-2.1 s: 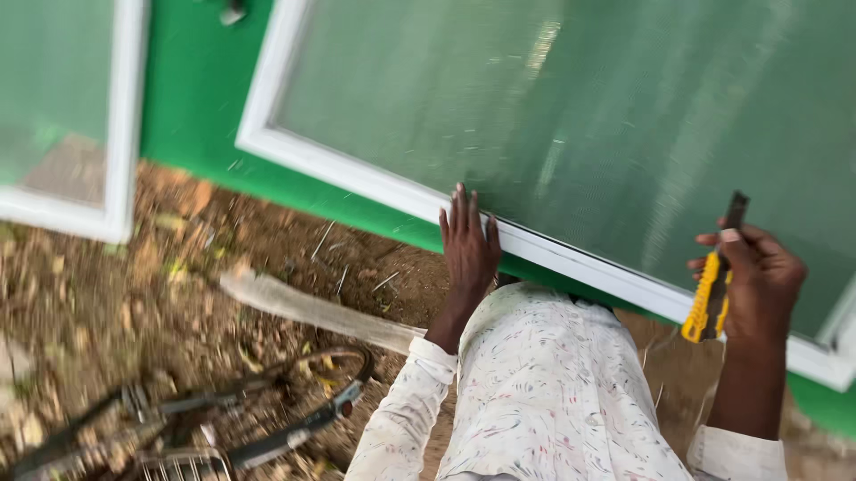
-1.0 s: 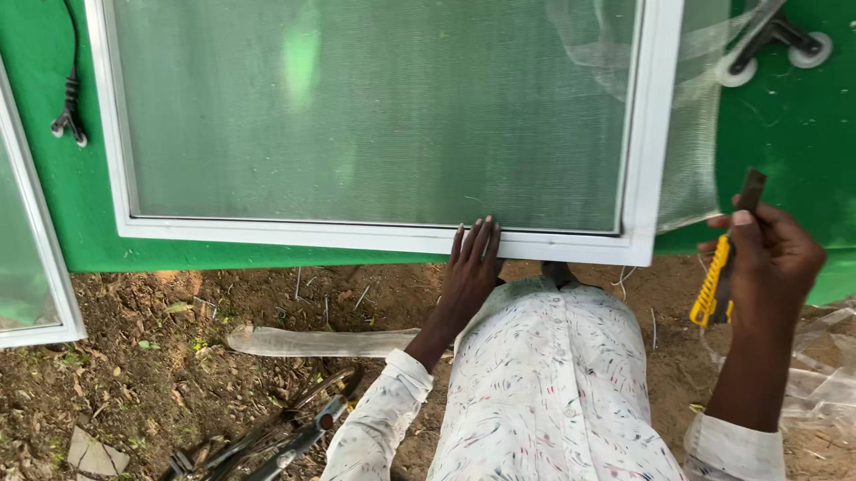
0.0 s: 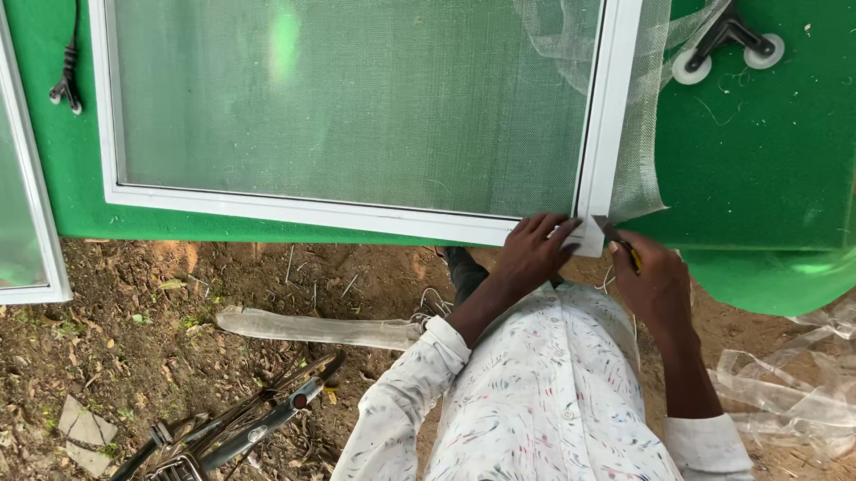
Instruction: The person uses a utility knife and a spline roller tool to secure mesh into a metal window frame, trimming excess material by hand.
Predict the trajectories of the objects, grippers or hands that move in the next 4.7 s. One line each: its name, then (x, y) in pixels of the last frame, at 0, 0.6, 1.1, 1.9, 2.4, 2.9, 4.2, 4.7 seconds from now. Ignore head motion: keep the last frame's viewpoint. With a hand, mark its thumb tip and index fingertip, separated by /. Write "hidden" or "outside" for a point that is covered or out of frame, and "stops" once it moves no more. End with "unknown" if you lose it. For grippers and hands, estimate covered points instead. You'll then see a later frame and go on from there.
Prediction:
yellow utility knife: (625, 249) (591, 245) (580, 234) (577, 233) (579, 232) (636, 265) (718, 224) (716, 224)
left hand: (573, 250)/(575, 223) (549, 249)/(550, 235) (554, 257)/(554, 236) (553, 261)/(553, 236) (552, 258)/(554, 236) (558, 252)/(554, 237) (560, 223)/(557, 224) (550, 219)/(551, 215)
right hand: (612, 245)/(616, 233) (592, 254)/(590, 231) (588, 258)/(584, 229) (591, 258)/(583, 226) (593, 260)/(584, 229) (622, 255)/(627, 229) (750, 186)/(745, 180) (749, 191)/(747, 182)

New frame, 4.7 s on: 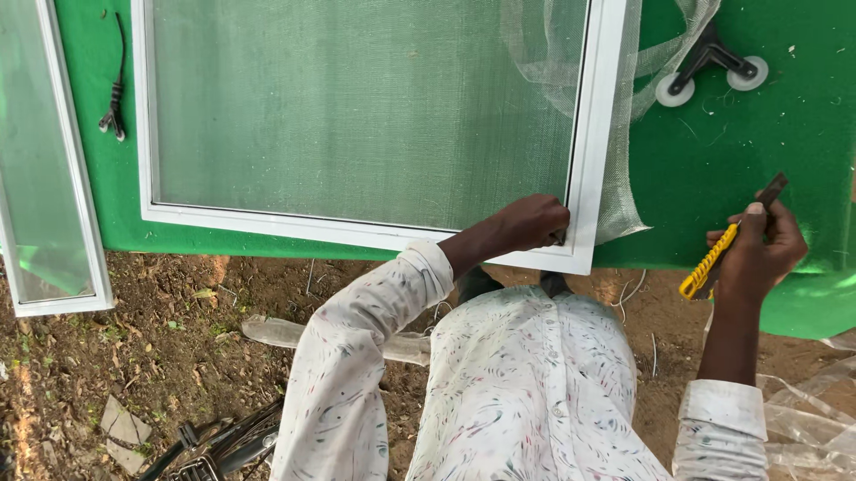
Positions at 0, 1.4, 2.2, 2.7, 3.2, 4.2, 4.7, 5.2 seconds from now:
yellow utility knife: (726, 242) (721, 245) (658, 163) stops
white window frame with mesh: (364, 96) (364, 96) (364, 96) (364, 96) (364, 96) (364, 96) (364, 96) (364, 47)
black spline roller with white wheels: (710, 52) (710, 52) (666, 74) (772, 168) (772, 173) (762, 173) (586, 263) (617, 268)
left hand: (552, 237)/(551, 233) (557, 233)/(550, 232) (549, 215)/(543, 210) (566, 205)/(526, 142) (565, 215)/(518, 136) (559, 221)/(521, 144) (550, 203)/(538, 157) (645, 163)/(639, 131)
right hand: (752, 209)/(750, 201) (752, 199)/(746, 194) (662, 74)/(695, 69) (775, 183)/(781, 195) (768, 187)/(779, 198) (762, 178)/(758, 195) (584, 246)/(576, 269) (624, 262)/(603, 278)

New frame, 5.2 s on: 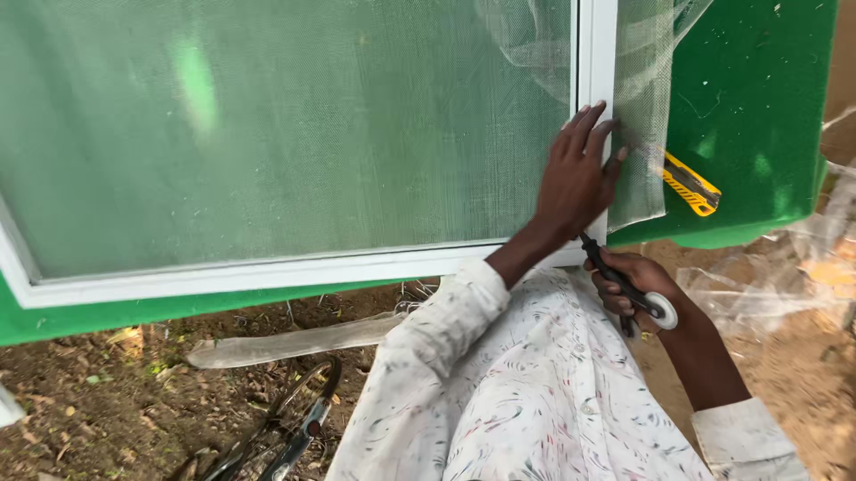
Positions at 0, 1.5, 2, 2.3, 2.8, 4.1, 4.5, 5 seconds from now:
white window frame with mesh: (294, 100) (355, 128) (353, 140) (361, 136) (363, 139) (381, 133) (372, 133) (363, 139)
black spline roller with white wheels: (623, 285) (627, 317) (626, 305) (626, 296) (637, 322) (643, 309) (623, 298) (602, 321)
left hand: (626, 154)/(617, 119) (648, 301)/(589, 275) (616, 275)/(618, 289) (612, 272)/(617, 288) (612, 292)/(616, 290) (609, 288)/(616, 302) (604, 291)/(615, 305) (597, 303)/(604, 321)
right hand: (607, 250)/(588, 269) (615, 282)/(606, 299) (620, 327)/(613, 288) (601, 296)/(606, 273) (613, 325)/(621, 287) (618, 310)/(616, 282) (598, 301)/(598, 273) (585, 315)/(594, 285)

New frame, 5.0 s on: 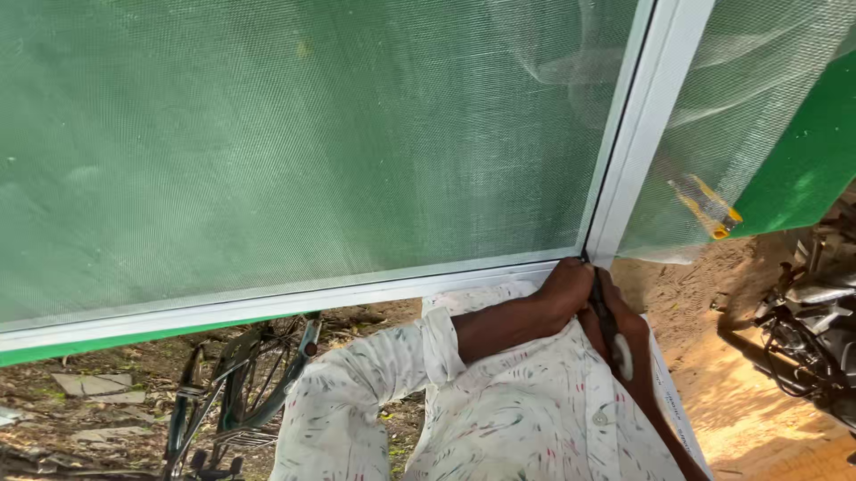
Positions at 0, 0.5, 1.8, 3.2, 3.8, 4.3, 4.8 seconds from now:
yellow utility knife: (702, 202) (702, 202) (702, 202) (702, 202) (702, 202) outside outside
white window frame with mesh: (294, 127) (274, 109) (255, 67) hidden hidden hidden hidden
black spline roller with white wheels: (607, 321) (592, 317) (600, 281) (714, 182) outside outside outside
left hand: (591, 268)/(598, 286) (576, 268)/(594, 276) (578, 225)/(598, 234) (547, 194)/(578, 150) (575, 163)/(598, 101) (585, 131)/(583, 66) (481, 109)/(430, 116)
right hand: (586, 307)/(597, 272) (578, 301)/(594, 262) (593, 277)/(599, 239) (691, 206)/(761, 160) outside outside outside

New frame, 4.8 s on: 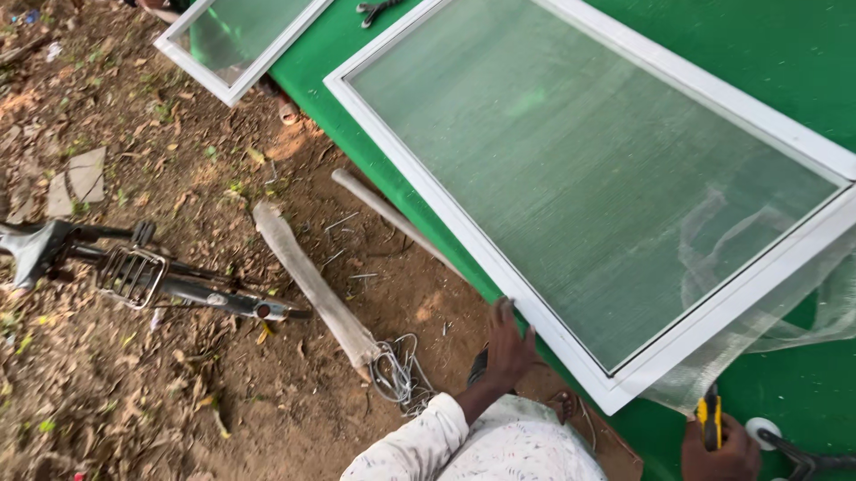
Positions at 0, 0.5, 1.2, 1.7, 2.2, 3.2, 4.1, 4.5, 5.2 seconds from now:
yellow utility knife: (710, 417) (703, 414) (688, 418) (679, 420) (686, 379) (647, 293) (596, 119) (613, 123) (684, 248)
white window frame with mesh: (588, 154) (586, 164) (591, 303) (574, 304) (578, 303) (501, 139) (453, 105) (450, 107) (563, 139)
left hand: (537, 331)/(519, 301) (536, 323)/(533, 326) (548, 315)/(549, 321) (568, 331)/(557, 322) (544, 317)/(532, 306) (408, 261)/(399, 256) (405, 273)/(401, 285) (390, 276)/(393, 290) (409, 233)/(403, 246)
right hand: (687, 415)/(716, 422) (700, 431)/(726, 443) (745, 447)/(754, 440) (746, 440)/(727, 431) (738, 436)/(740, 432) (702, 354)/(693, 345) (635, 163)/(651, 154) (641, 166)/(659, 167) (709, 309)/(718, 325)

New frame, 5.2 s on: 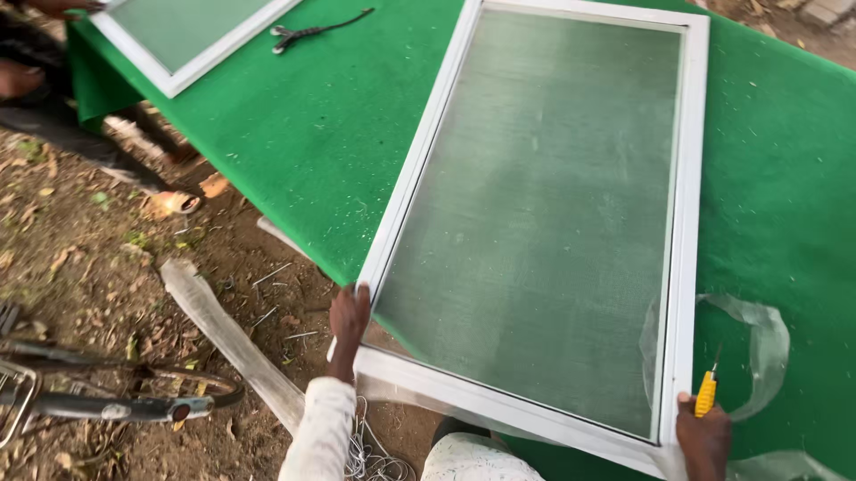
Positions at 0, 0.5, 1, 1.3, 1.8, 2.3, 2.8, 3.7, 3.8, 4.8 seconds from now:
yellow utility knife: (706, 391) (626, 455) (513, 384) (440, 369) (373, 322) (340, 309) (318, 285) (300, 278) (298, 278) (311, 304)
white window frame with mesh: (548, 200) (564, 233) (460, 265) stops
left hand: (363, 282)/(354, 292) (344, 212)/(346, 209) (285, 324)/(313, 318) (296, 303)/(306, 300) (309, 282)/(312, 286) (301, 276)/(306, 289) (290, 289)/(294, 285) (285, 273)/(287, 278) stops
right hand: (678, 386)/(685, 402) (594, 449)/(594, 451) (514, 367)/(507, 362) (432, 365)/(440, 362) (361, 316)/(365, 308) (328, 308)/(331, 274) (322, 293)/(318, 271) (299, 279)/(300, 260) stops

